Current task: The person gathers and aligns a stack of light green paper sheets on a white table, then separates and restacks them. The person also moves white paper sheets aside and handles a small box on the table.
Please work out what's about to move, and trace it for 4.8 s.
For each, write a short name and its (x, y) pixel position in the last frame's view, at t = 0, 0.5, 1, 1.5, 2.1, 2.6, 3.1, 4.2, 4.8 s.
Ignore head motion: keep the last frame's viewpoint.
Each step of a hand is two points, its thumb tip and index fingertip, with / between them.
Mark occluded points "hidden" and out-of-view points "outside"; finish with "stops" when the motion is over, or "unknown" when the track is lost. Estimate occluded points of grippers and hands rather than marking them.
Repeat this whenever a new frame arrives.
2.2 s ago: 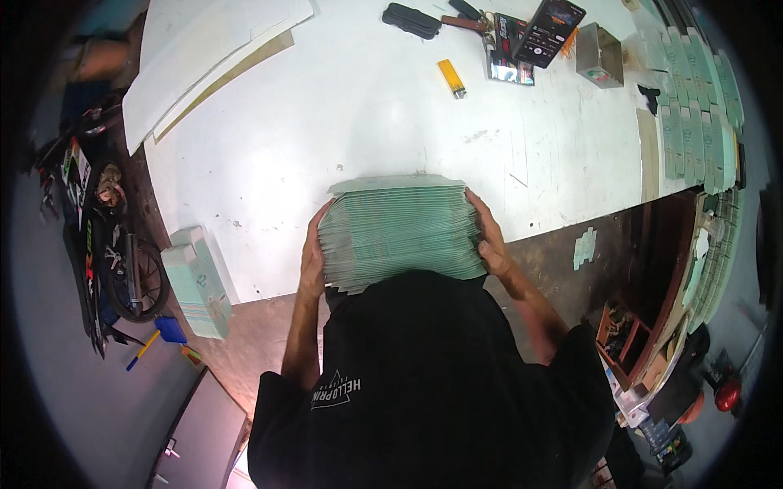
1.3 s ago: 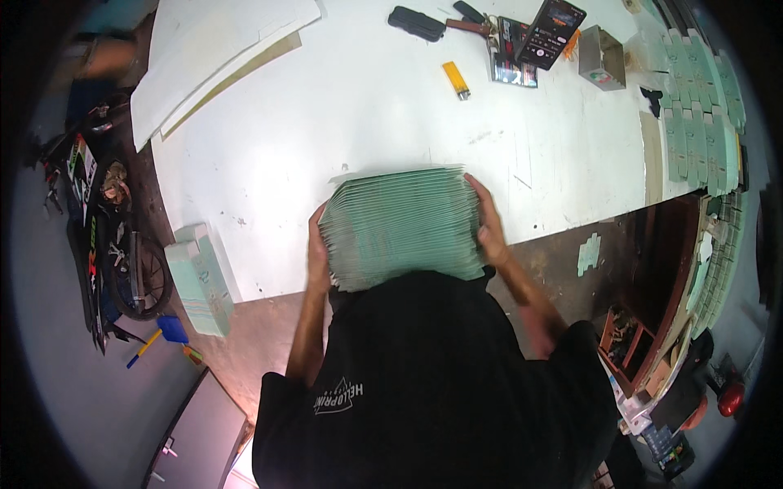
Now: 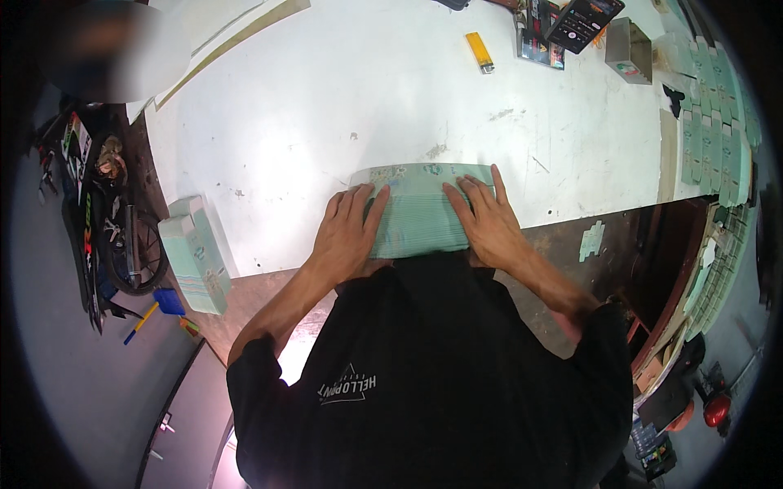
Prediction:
stack of light green paper sheets: (416, 213) (407, 172) (412, 163) (425, 190) (350, 225) (370, 245) (293, 224) (313, 222) (302, 232)
left hand: (382, 255)/(385, 189) (384, 213)/(374, 154) (403, 198)/(390, 149) (426, 256)/(395, 207) (397, 256)/(371, 220) (357, 266)/(341, 229) (324, 268)/(327, 234) (307, 269)/(328, 221) (315, 293)/(318, 226)
right hand: (465, 245)/(448, 185) (435, 200)/(432, 146) (428, 191)/(427, 135) (449, 239)/(439, 189) (387, 291)/(417, 221) (399, 337)/(435, 222) (576, 297)/(510, 174) (414, 318)/(440, 292) (420, 263)/(435, 265)

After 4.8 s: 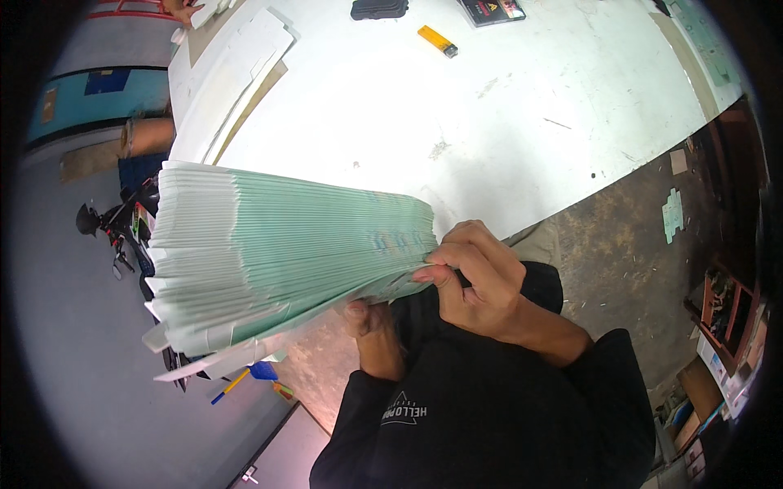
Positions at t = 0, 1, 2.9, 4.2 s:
stack of light green paper sheets: (291, 251) (395, 201) (424, 214) (407, 197)
left hand: (331, 319)/(327, 251) (395, 227)/(368, 180) (446, 257)/(418, 238) (419, 230)/(384, 180)
right hand: (420, 263)/(434, 259) (367, 255)/(331, 160) (470, 230)/(440, 210) (436, 251)/(405, 159)

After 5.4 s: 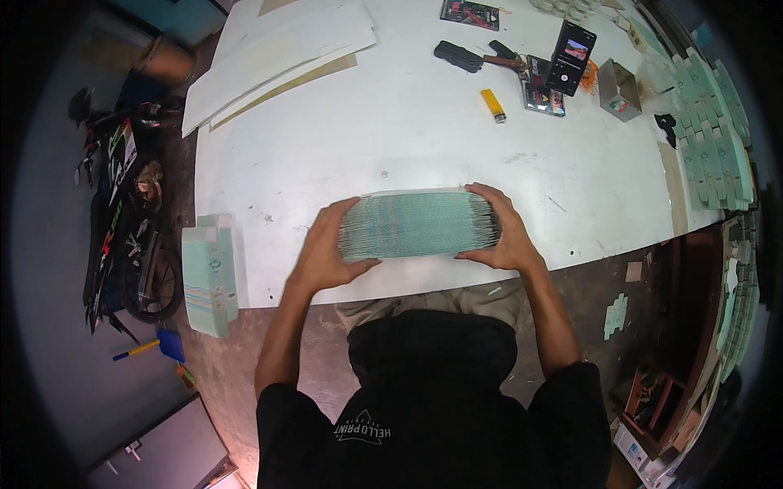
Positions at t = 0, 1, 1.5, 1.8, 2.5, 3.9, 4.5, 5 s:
stack of light green paper sheets: (416, 224) (418, 260) (415, 232) (422, 228) (421, 227) (408, 252) (415, 242) (414, 231)
left hand: (377, 261)/(357, 198) (388, 305)/(338, 241) (373, 267)/(331, 214) (401, 301)/(332, 225) (381, 270)/(365, 211) (380, 294)/(351, 228) (382, 281)/(353, 230) (386, 269)/(352, 226)
right hand: (458, 258)/(471, 190) (464, 281)/(482, 207) (463, 264)/(484, 188) (454, 278)/(494, 187) (452, 262)/(479, 201) (456, 288)/(477, 204) (466, 269)/(472, 212) (464, 251)/(468, 198)

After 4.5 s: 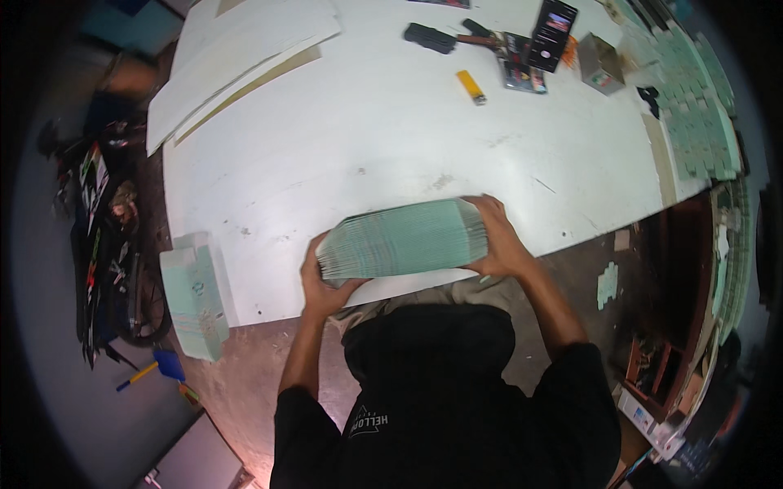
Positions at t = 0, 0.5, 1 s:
right hand: (456, 261)/(458, 203) (452, 243)/(453, 189) (448, 243)/(449, 195)

